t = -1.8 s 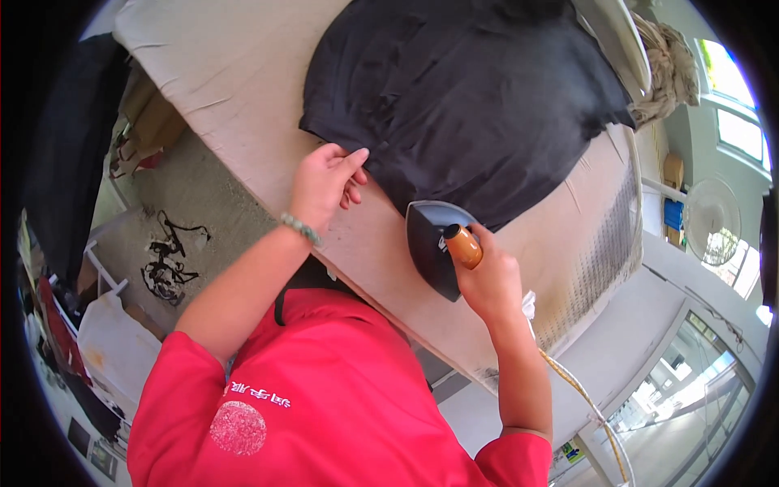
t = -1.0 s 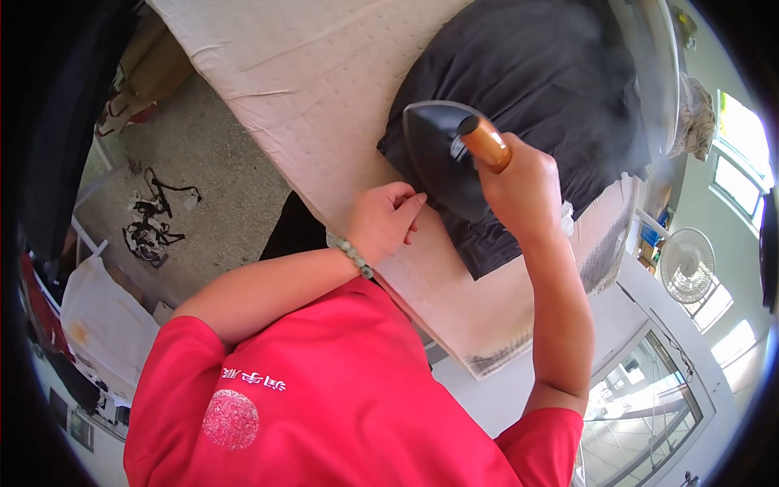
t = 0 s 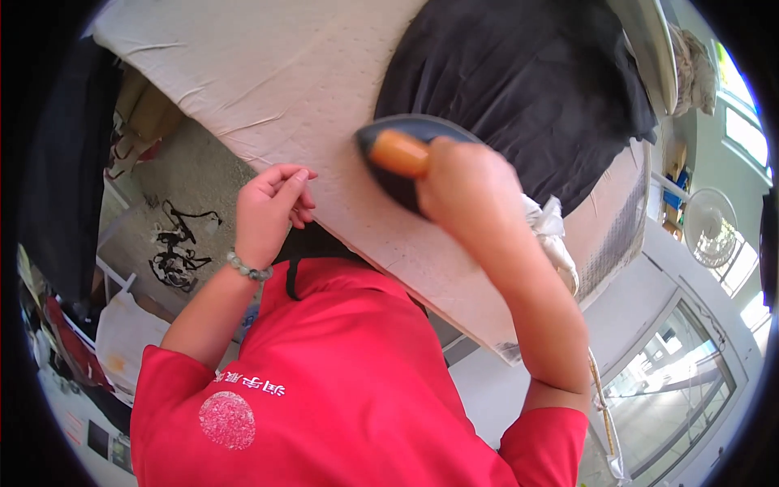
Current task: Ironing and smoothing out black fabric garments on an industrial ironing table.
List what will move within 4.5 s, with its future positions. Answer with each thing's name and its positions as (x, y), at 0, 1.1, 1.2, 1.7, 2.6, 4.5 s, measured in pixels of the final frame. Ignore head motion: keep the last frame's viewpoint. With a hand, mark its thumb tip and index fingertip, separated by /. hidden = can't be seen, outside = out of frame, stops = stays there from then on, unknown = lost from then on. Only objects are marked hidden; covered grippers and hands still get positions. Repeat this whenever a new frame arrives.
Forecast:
black steam iron with wooden handle: (416, 161) (522, 253) (529, 267) (538, 291) (552, 227) (556, 321)
black fabric garment: (517, 97) (499, 140) (496, 138) (511, 132) (529, 124) (475, 194)
left hand: (305, 174)/(315, 175) (331, 135)/(331, 144) (359, 153)/(356, 168) (469, 255)/(453, 271) (466, 251)/(458, 254) unknown
right hand: (432, 174)/(440, 176) (538, 259)/(542, 265) (545, 270)/(548, 274) (555, 292)/(553, 298) (563, 235)/(570, 227) (615, 321)/(620, 302)

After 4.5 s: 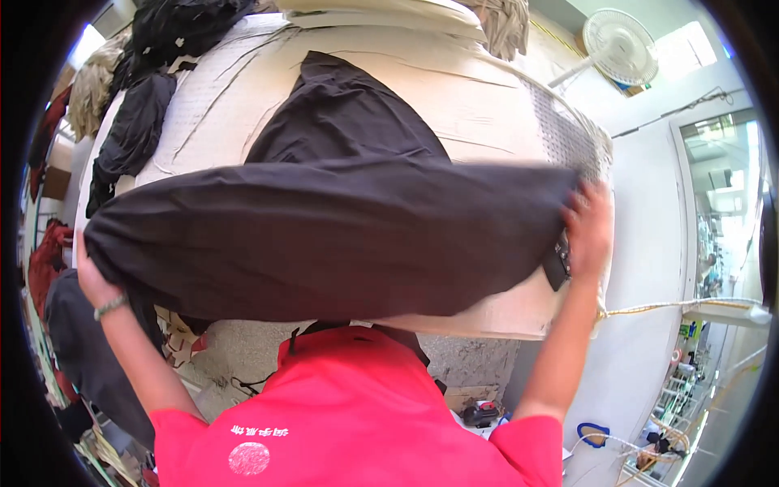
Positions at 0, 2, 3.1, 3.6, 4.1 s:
black fabric garment: (335, 219) (477, 35) (380, 184) (393, 185) (393, 189)
left hand: (85, 231)/(100, 218) outside (178, 198)/(174, 196) (196, 201)/(195, 198) (64, 222)/(77, 196)
right hand: (600, 204)/(594, 186) (740, 225)/(741, 210) (547, 273)/(542, 279) (524, 298)/(519, 299) (631, 388)/(625, 371)

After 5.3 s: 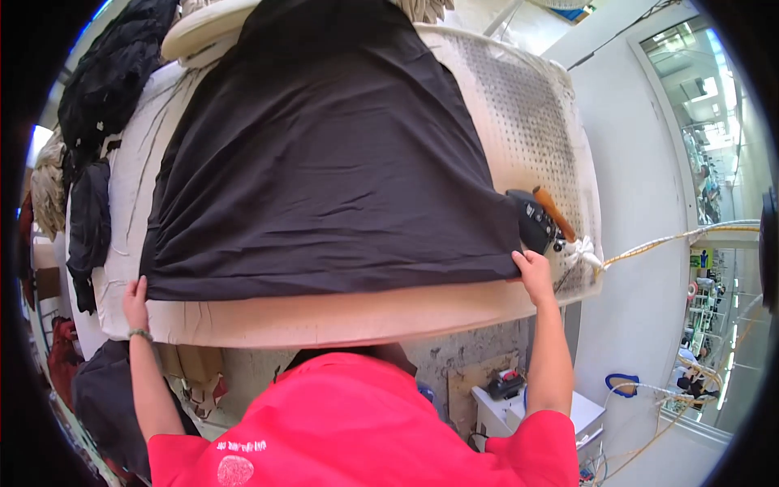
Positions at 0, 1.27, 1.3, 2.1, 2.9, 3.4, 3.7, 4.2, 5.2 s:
black fabric garment: (335, 170) (335, 209) (338, 209) (337, 207) (309, 214) (312, 223) (318, 224) (312, 226) (321, 225)
left hand: (140, 279)/(143, 286) (234, 285)/(231, 291) (234, 288)/(231, 296) (291, 289)/(287, 287) (185, 277)/(171, 270) (155, 280)/(152, 284) (218, 288)/(216, 281) (304, 327)/(303, 311) (334, 296)/(339, 282)
right hand: (514, 252)/(511, 261) (506, 255)/(504, 262) (505, 256)/(505, 264) (401, 268)/(403, 264) (345, 250)/(355, 250) (242, 314)/(223, 285) (231, 323)/(227, 308) (371, 297)/(373, 276) (378, 294)/(374, 275)

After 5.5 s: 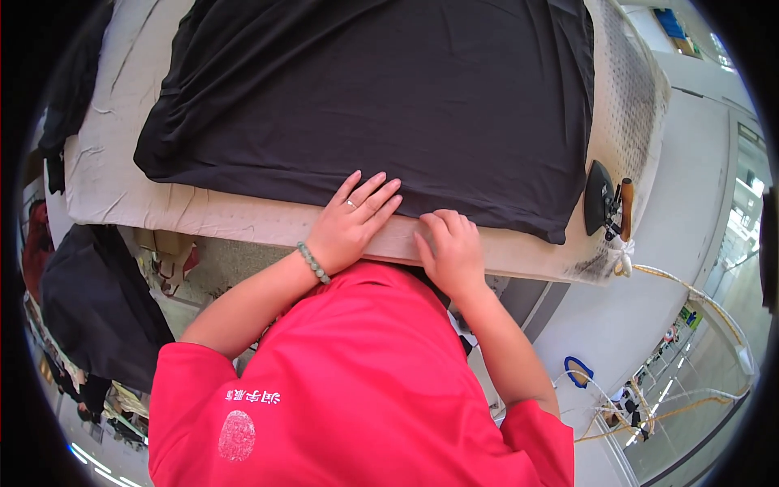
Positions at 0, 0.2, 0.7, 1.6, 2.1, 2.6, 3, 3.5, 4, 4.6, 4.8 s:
black steam iron with wooden handle: (605, 201) (605, 201) (605, 201) (605, 201) (605, 201) (605, 201) (605, 201) (599, 193) (517, 203) (582, 229) (561, 224)
black fabric garment: (383, 97) (387, 98) (377, 101) (408, 109) (512, 151) (498, 142) (511, 157) (501, 153) stops
left hand: (377, 221)/(396, 197) (380, 224)/(400, 196) (384, 226)/(399, 183) (400, 185)/(427, 173) (467, 180)/(497, 167) (497, 191)/(520, 176) (545, 237)/(560, 206) (556, 261)/(571, 226) (547, 289)/(548, 281) (534, 269)/(549, 235) (484, 224)/(486, 207)
right hand: (421, 238)/(425, 215) (422, 195)/(423, 186) (416, 194)/(419, 184) (552, 234)/(560, 240) (575, 268)/(580, 271) (557, 226)/(550, 218) (557, 249)/(563, 235) (607, 191)/(614, 195) (530, 221)/(533, 203) (592, 234)/(601, 219) (571, 232)/(576, 219)

